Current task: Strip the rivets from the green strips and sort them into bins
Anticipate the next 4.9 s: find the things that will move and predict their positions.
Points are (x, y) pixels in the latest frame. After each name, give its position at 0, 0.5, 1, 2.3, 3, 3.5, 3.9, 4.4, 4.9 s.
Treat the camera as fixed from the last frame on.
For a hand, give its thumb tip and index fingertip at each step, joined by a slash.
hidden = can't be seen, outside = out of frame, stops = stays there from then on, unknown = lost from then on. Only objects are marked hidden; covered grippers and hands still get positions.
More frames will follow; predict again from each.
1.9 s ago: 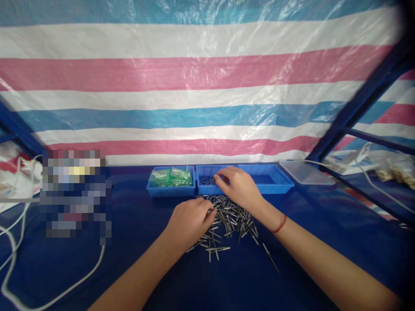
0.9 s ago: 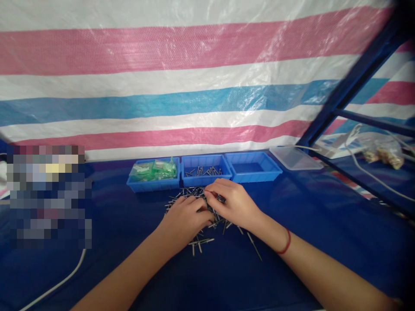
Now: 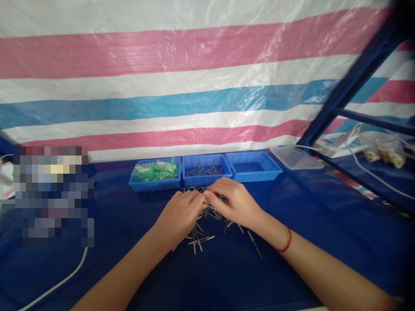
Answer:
pile of metal rivets: (205, 219) (205, 219) (205, 219) (205, 219) (207, 213) (214, 210) stops
silver rivet: (254, 244) (254, 244) (254, 244) (254, 244) (254, 244) (254, 244) (239, 227) (238, 233) (238, 233)
left hand: (205, 206)/(205, 208) (199, 193)/(199, 188) (197, 191)/(198, 188) (193, 211)/(185, 204) (215, 244)/(205, 199) (220, 227)/(210, 194) (212, 252)/(203, 207) (221, 238)/(209, 197) (219, 236)/(210, 199)
right hand: (207, 194)/(210, 203) (205, 195)/(205, 204) (204, 193)/(204, 195) (213, 193)/(211, 194) (220, 212)/(206, 208) (243, 234)/(229, 207) (243, 229)/(234, 232) (242, 194)/(231, 187) (242, 194)/(236, 190)

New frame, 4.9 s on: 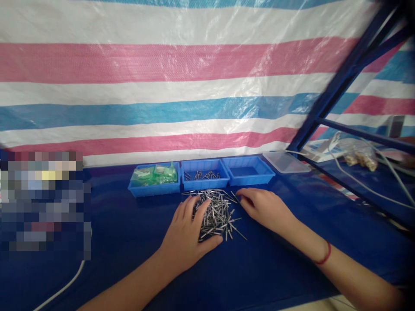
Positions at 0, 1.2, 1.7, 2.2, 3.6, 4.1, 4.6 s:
left hand: (219, 238)/(209, 202) (183, 237)/(182, 225) (187, 220)/(189, 213) (194, 214)/(199, 204) (184, 203)/(188, 203) (191, 208)/(193, 207) (190, 209)/(191, 210)
right hand: (239, 197)/(233, 193) (206, 194)/(204, 195) (205, 200)/(204, 202) (202, 199)/(200, 201) (211, 178)/(211, 177) (207, 192)/(204, 193) (203, 199)/(200, 202)

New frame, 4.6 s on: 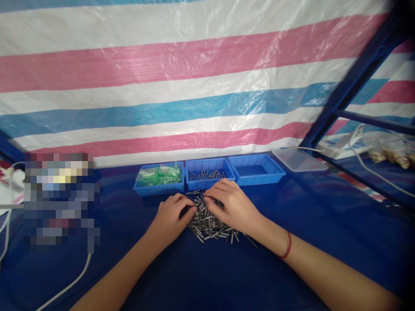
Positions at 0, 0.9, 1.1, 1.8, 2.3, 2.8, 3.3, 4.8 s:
silver rivet: hidden (199, 205) (199, 202) (198, 201) (215, 172) hidden hidden hidden
left hand: (195, 209)/(195, 210) (198, 210)/(198, 209) (199, 210)/(199, 207) (194, 206)/(195, 206) (192, 204)/(196, 198) (189, 217)/(192, 220) (201, 226)/(201, 209) (194, 204)/(197, 203)
right hand: (207, 200)/(205, 202) (201, 200)/(202, 205) (202, 202)/(200, 206) (204, 204)/(199, 205) (219, 180)/(216, 182) (215, 188)/(212, 191) (212, 193)/(209, 198) (201, 205)/(199, 208)

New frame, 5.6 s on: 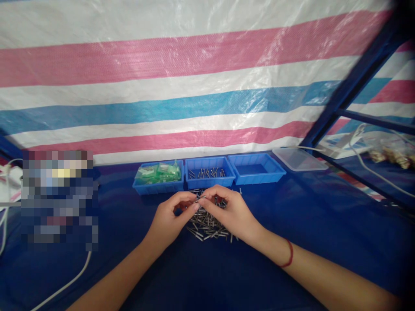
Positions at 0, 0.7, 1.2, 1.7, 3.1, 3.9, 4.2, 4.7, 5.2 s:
silver rivet: (197, 200) (204, 183) hidden hidden hidden hidden hidden hidden hidden
silver rivet: hidden hidden hidden hidden hidden (205, 186) (205, 187) (204, 189) (209, 177)
left hand: (196, 206)/(196, 201) (194, 205)/(194, 191) (184, 211)/(192, 211) (201, 231)/(205, 230) (203, 233)/(199, 230) (204, 192)/(205, 194) (204, 195)/(205, 194) (203, 193)/(203, 196) (202, 193)/(202, 192)
right hand: (202, 201)/(202, 204) (210, 189)/(206, 188) (217, 180)/(222, 189) (206, 204)/(210, 210) (208, 203)/(212, 206) (212, 185)/(210, 189) (211, 190)/(208, 193) (211, 191)/(206, 190) (217, 182)/(211, 183)

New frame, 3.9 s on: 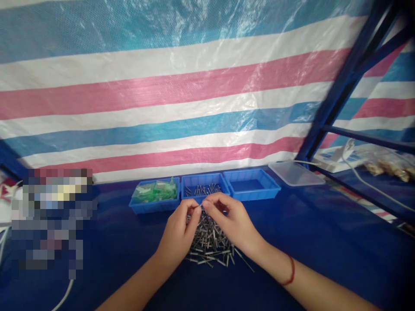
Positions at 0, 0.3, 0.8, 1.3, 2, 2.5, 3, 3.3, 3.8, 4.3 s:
silver rivet: (200, 206) (200, 206) (199, 208) (204, 195) hidden hidden hidden hidden hidden hidden
left hand: (199, 211)/(200, 213) (199, 214)/(200, 214) (198, 213)/(198, 215) (197, 213)/(197, 211) (211, 270)/(210, 267) (214, 262)/(220, 266) (213, 258)/(214, 262) (215, 254)/(212, 256) (197, 210)/(200, 209) (199, 212)/(201, 210)
right hand: (206, 204)/(204, 208) (204, 210)/(202, 212) (205, 211)/(201, 210) (212, 201)/(206, 201) (211, 205)/(207, 202) (210, 208)/(204, 205) (209, 209)/(204, 208) (208, 211)/(205, 214) (208, 216)/(205, 217) (204, 210)/(203, 212)

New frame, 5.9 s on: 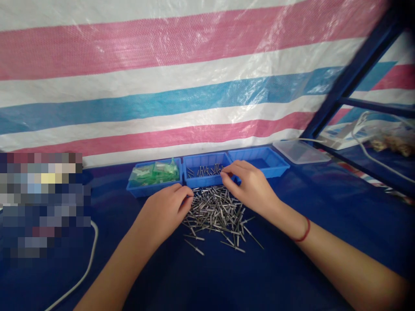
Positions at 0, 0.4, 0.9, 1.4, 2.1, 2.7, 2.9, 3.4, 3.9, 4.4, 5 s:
silver rivet: hidden hidden hidden (197, 189) (208, 189) (209, 188) (207, 189) hidden hidden hidden hidden
left hand: (189, 199)/(192, 201) (183, 220)/(186, 223) (187, 212)/(184, 219) (193, 197)/(199, 193) (208, 197)/(207, 188) (205, 194)/(205, 193) (205, 192)/(204, 192) (186, 199)/(186, 204) (194, 213)/(192, 221) (193, 209)/(192, 217) (201, 198)/(203, 200)
right hand: (224, 175)/(221, 179) (216, 196)/(215, 202) (214, 200)/(215, 206) (211, 204)/(209, 205) (211, 190)/(212, 193) (212, 191)/(207, 191) (211, 192)/(205, 194) (217, 175)/(217, 172) (213, 193)/(210, 195) (209, 203)/(206, 206) (207, 200)/(204, 201)

